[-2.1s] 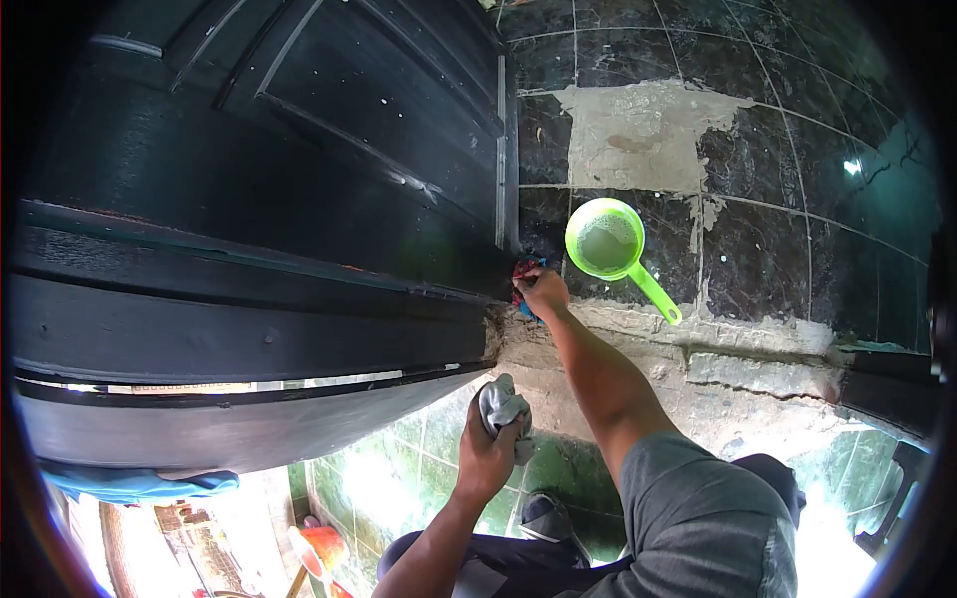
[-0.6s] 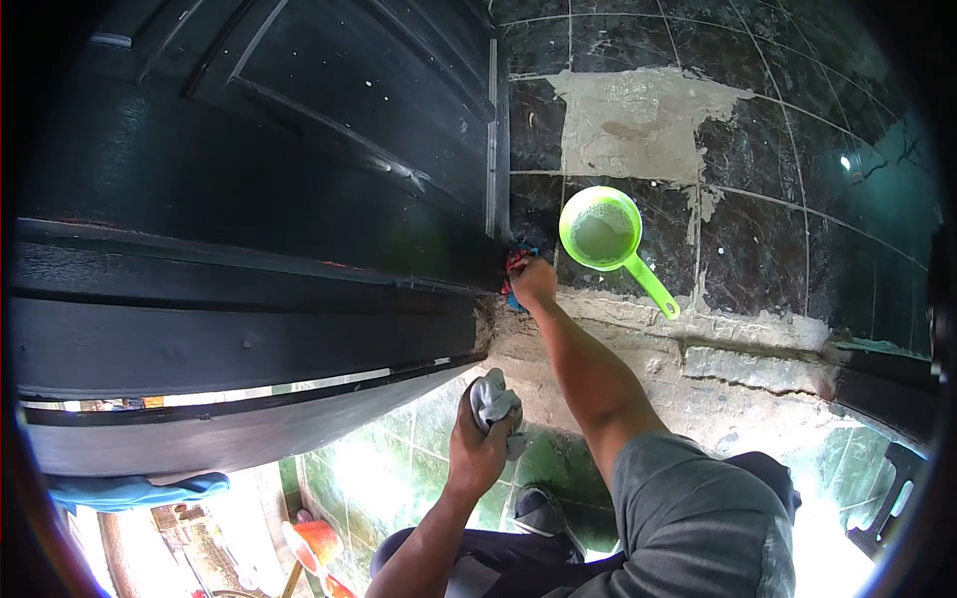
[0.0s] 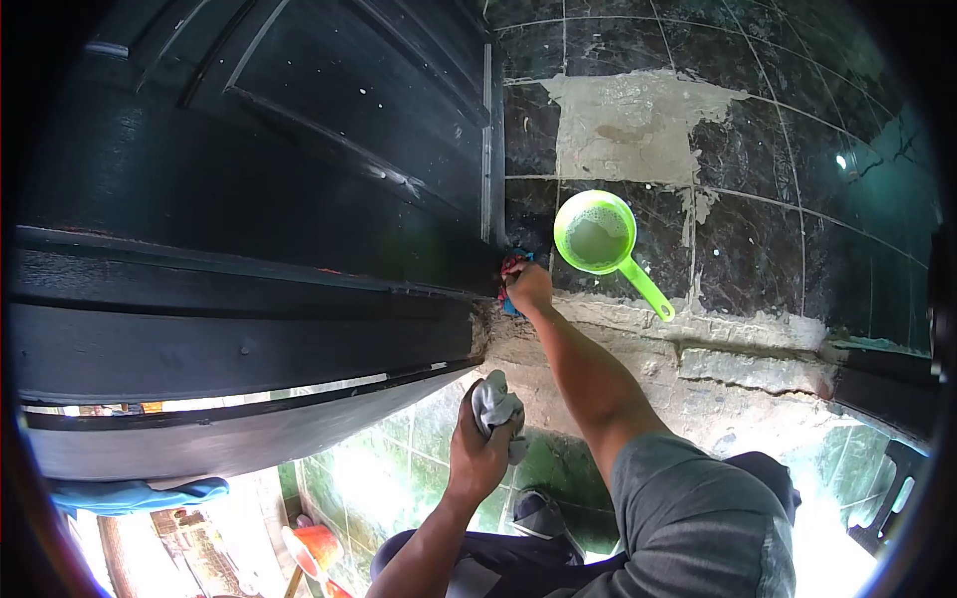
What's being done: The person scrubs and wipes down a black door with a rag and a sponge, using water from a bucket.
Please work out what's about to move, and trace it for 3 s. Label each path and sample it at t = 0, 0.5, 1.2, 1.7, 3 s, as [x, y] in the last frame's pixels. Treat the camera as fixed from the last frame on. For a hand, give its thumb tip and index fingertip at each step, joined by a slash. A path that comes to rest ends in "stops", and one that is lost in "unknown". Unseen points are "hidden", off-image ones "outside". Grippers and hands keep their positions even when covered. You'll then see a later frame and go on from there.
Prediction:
red and blue rag: [511, 278] [511, 278] [514, 265] [416, 197] [467, 242]
light grey cloth: [495, 407] [496, 408] [496, 408] [493, 410] [585, 507]
left hand: [508, 417]/[491, 390] [513, 418]/[487, 386] [513, 419]/[487, 386] [509, 421]/[484, 386] [576, 529]/[583, 483]
right hand: [504, 275]/[510, 273] [503, 276]/[509, 275] [503, 273]/[507, 270] [427, 230]/[427, 214] [445, 213]/[452, 221]

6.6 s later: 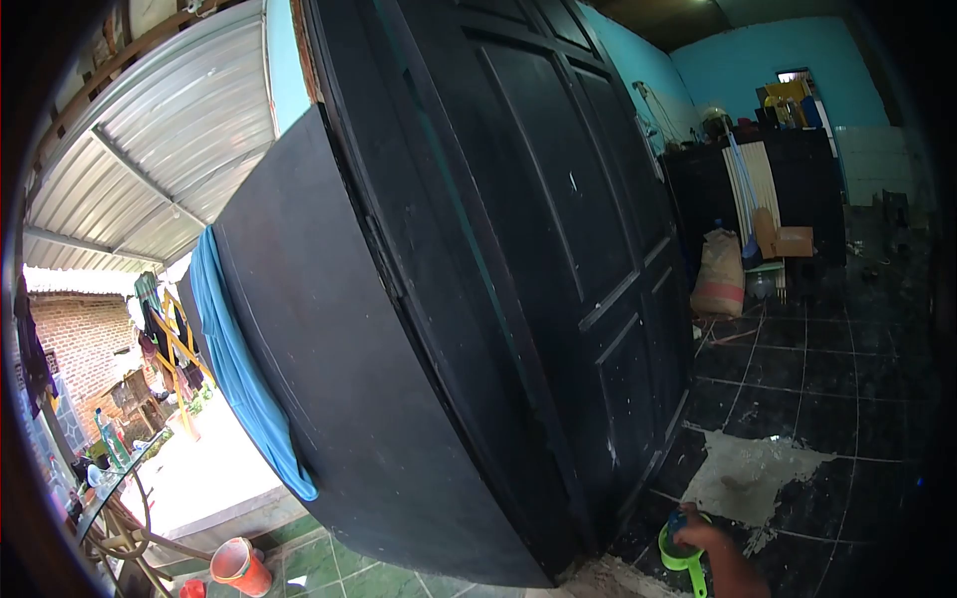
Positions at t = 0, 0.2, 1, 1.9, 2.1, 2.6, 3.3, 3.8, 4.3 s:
red and blue rag: hidden [681, 521] [690, 527] [684, 534] [681, 535] [688, 526] [687, 522] [683, 516] [686, 497]

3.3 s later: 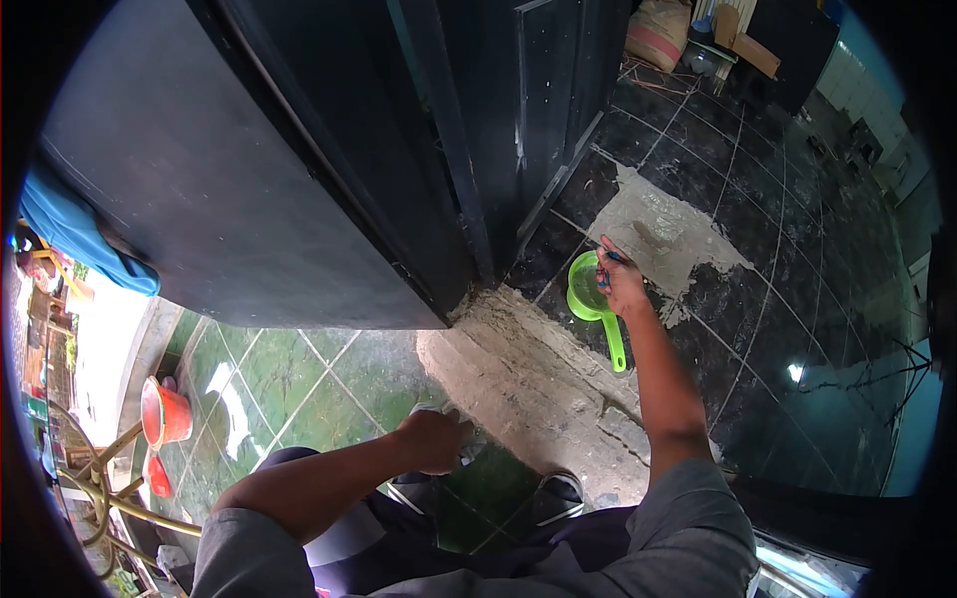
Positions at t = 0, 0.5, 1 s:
red and blue rag: [607, 268] [603, 258] [614, 235]

